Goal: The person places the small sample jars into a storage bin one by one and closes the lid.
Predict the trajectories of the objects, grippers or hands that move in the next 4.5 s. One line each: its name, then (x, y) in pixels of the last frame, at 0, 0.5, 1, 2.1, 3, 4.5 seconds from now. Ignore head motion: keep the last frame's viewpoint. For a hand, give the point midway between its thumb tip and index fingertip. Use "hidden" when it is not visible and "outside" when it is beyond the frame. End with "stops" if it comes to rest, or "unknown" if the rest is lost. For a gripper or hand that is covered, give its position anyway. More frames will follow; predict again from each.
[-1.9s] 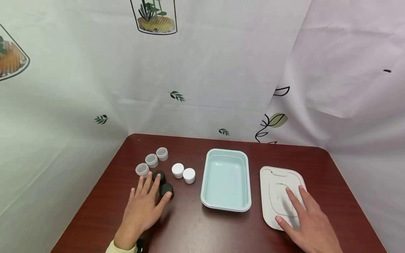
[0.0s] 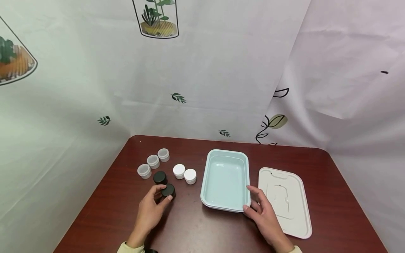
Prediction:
small black jar: (168, 191) (168, 191) (170, 182) (226, 162) (236, 166) (235, 167)
left hand: (164, 193) (163, 193) (166, 183) (224, 164) (233, 170) (179, 154)

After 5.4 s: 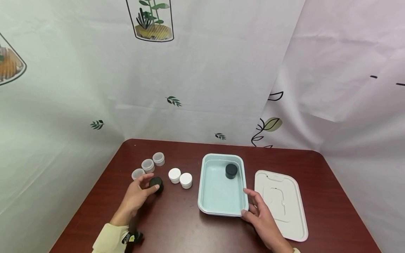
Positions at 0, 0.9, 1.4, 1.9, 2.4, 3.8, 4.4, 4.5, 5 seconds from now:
small black jar: (156, 184) (156, 178) (187, 168) (218, 168) (230, 176) (232, 183) stops
left hand: (152, 183) (151, 177) (184, 166) (217, 168) (230, 177) (224, 170) (157, 157) (147, 157) (125, 168)

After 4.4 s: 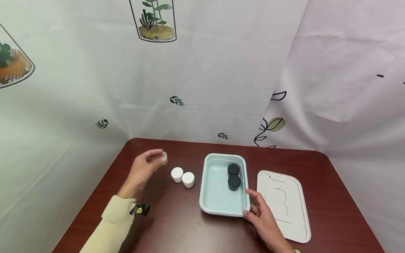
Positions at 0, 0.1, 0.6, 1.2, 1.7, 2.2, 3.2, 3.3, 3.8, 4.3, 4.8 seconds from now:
small translucent jar: (142, 175) (142, 175) (142, 175) (142, 175) (142, 175) (138, 171) (187, 160) (196, 163) (227, 184) (233, 191) (236, 193)
left hand: (160, 156) (150, 156) (129, 167) (135, 174) (136, 175) (131, 170) (182, 160) (192, 163) (225, 184) (232, 194) (233, 196)

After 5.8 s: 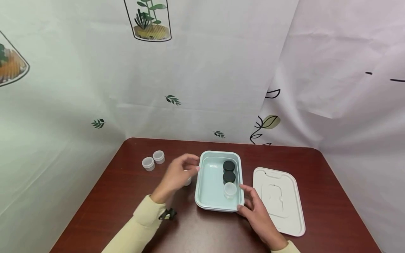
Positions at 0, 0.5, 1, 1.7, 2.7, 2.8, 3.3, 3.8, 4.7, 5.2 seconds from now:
small translucent jar: (148, 164) (148, 164) (148, 164) (149, 163) (161, 153) (167, 151) (196, 160) (222, 186) (230, 199) (228, 200)
left hand: (196, 165) (139, 152) (136, 159) (142, 163) (154, 153) (159, 152) (191, 160) (220, 188) (227, 202) (226, 203)

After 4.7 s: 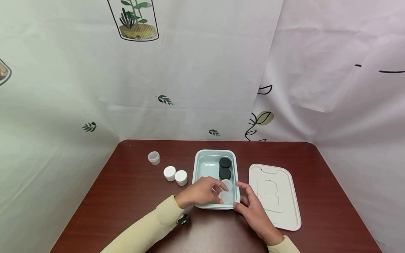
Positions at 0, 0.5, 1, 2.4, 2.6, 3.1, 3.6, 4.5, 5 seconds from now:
small translucent jar: (154, 157) (154, 157) (154, 157) (154, 157) (154, 157) (154, 159) (153, 158) (184, 149) (208, 155)
left hand: (223, 201) (222, 202) (207, 176) (146, 145) (147, 148) (151, 156) (150, 156) (183, 147) (209, 155)

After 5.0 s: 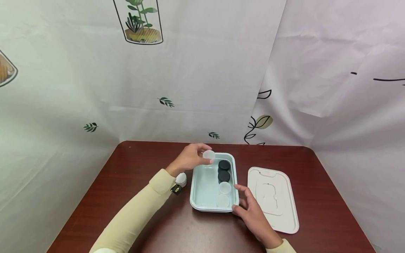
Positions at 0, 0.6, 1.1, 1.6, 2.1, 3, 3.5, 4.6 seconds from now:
small translucent jar: (209, 157) (214, 164) (215, 167) stops
left hand: (209, 157) (213, 165) (212, 170) (211, 171) (214, 159) (167, 156) (165, 172) (162, 170)

